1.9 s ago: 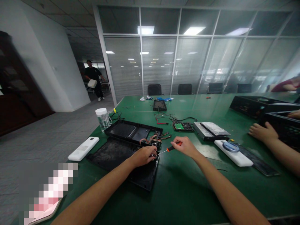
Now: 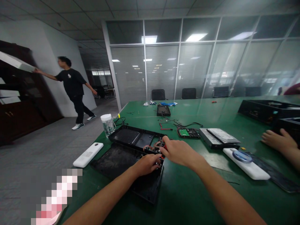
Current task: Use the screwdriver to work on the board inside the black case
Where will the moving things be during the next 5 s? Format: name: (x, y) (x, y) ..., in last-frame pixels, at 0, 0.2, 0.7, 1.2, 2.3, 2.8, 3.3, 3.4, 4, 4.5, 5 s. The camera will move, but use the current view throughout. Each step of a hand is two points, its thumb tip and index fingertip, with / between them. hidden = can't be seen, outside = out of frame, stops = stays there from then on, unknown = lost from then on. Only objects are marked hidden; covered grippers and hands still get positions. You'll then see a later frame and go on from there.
orange and black screwdriver: (163, 156) (163, 156) (163, 156) (168, 156) hidden (168, 191) (177, 162) (178, 158) (176, 158) (175, 157) (175, 163)
black case with ribbon cables: (138, 140) (138, 140) (138, 140) (138, 140) (138, 140) (141, 137) (139, 171) (137, 174) (132, 169) stops
flat black cover with small board: (128, 169) (128, 169) (128, 169) (128, 169) (147, 190) (144, 164) (147, 140) stops
left hand: (158, 168)/(163, 161) (158, 168)/(161, 163) (158, 169)/(163, 160) (158, 168)/(164, 160) (141, 151)/(145, 151) (145, 150)/(148, 149) (135, 194)/(139, 201) (134, 198)/(137, 204) (140, 159)/(142, 156) (142, 152)/(145, 151) (146, 160)/(148, 162)
right hand: (161, 149)/(164, 147) (159, 150)/(166, 150) (162, 147)/(167, 146) (171, 146)/(174, 152) outside (172, 189)/(173, 189) (175, 156)/(170, 150) (181, 155)/(176, 150) (179, 158)/(176, 157) (176, 158)/(177, 161) (175, 165)/(175, 168)

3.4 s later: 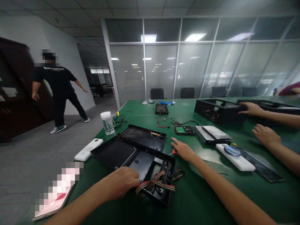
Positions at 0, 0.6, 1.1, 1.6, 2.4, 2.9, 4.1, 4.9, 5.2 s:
orange and black screwdriver: (173, 152) (171, 152) (171, 150) (170, 156) (172, 153) (174, 151) (170, 150) (160, 147) (161, 148)
black case with ribbon cables: (135, 164) (131, 161) stops
left hand: (132, 184)/(135, 189) (138, 152)/(140, 150) (140, 147)/(143, 146) (144, 154)/(146, 156) (154, 156)/(155, 157) (158, 158)/(158, 159) stops
right hand: (176, 149)/(172, 145) (174, 151)/(172, 151) (171, 152)/(172, 155) (171, 158)/(171, 160) (172, 154)/(174, 158) (173, 152)/(175, 156) (176, 144)/(176, 147) (157, 138)/(162, 140) (159, 138)/(164, 141)

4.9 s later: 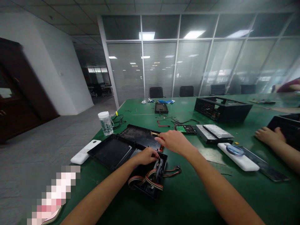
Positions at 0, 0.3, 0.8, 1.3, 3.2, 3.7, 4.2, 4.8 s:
orange and black screwdriver: (161, 149) (162, 149) (161, 149) (163, 147) hidden (165, 205) (171, 174) (176, 150)
black case with ribbon cables: (130, 162) (130, 162) (130, 162) (130, 162) hidden (137, 167) (137, 132) (136, 134)
flat black cover with small board: (142, 137) (142, 137) (142, 137) (142, 137) (143, 137) (143, 132) (133, 155) (128, 161)
left hand: (156, 160)/(160, 161) (157, 160)/(160, 161) (157, 160)/(159, 160) (157, 160)/(159, 160) (140, 147)/(142, 143) (140, 141)/(142, 141) (127, 169)/(128, 175) (131, 177)/(134, 171)

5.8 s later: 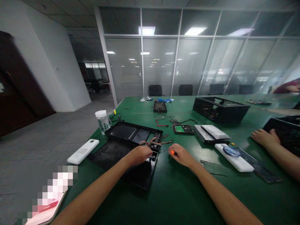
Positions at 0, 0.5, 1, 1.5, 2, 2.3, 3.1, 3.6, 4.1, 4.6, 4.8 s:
orange and black screwdriver: (172, 153) (175, 148) (176, 147) (176, 146) (175, 147) (166, 153) (165, 152) (154, 149) (157, 149) stops
left hand: (151, 155)/(151, 157) (154, 159)/(154, 160) (155, 158)/(156, 160) (154, 158)/(154, 161) (152, 160)/(155, 154) (152, 160)/(155, 151) (152, 160)/(156, 149) (152, 160)/(155, 145) stops
right hand: (172, 154)/(169, 154) (171, 151)/(170, 150) (172, 149)/(175, 153) (172, 148)/(174, 151) (182, 140)/(181, 141) (173, 147)/(173, 149) (171, 147)/(172, 149) (152, 142)/(153, 140) (157, 139)/(161, 141) stops

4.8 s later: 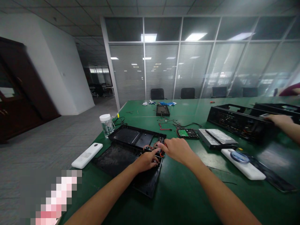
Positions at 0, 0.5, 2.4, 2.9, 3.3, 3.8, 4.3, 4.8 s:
orange and black screwdriver: (162, 154) (170, 150) hidden (179, 153) (169, 163) (169, 164) (168, 163) (151, 158)
black case with ribbon cables: (138, 139) (138, 139) (138, 168) (136, 173) (134, 169) stops
flat black cover with small board: (127, 167) (127, 167) (147, 139) stops
left hand: (156, 165)/(160, 150) (157, 165)/(162, 156) (136, 191)/(136, 196) (136, 171)/(139, 167) (139, 153)/(140, 151) (138, 154)/(139, 154) (136, 153)/(136, 154) (133, 154)/(136, 152)
right hand: (160, 144)/(166, 146) (176, 141)/(176, 149) (172, 156)/(168, 151) (177, 155)/(179, 159) (170, 167)/(167, 163) (169, 166)/(170, 167) (168, 167)/(169, 164) (154, 160)/(155, 160)

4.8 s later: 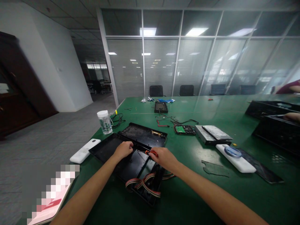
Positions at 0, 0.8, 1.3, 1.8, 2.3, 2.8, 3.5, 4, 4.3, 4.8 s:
orange and black screwdriver: (147, 153) (142, 152) (138, 151) (140, 151) (141, 156) (155, 159) (161, 152) (159, 152) stops
left hand: (131, 150)/(133, 148) (132, 149)/(134, 146) (133, 150)/(134, 145) (135, 149)/(135, 150) (134, 149)/(135, 150) (135, 148)/(135, 149) (133, 144)/(134, 143) stops
right hand: (151, 155)/(151, 154) (143, 157)/(145, 156) (137, 159)/(140, 157) (140, 154)/(143, 154) (142, 160)/(145, 158) (158, 163)/(157, 159) (168, 152)/(166, 154) (166, 154)/(165, 155) stops

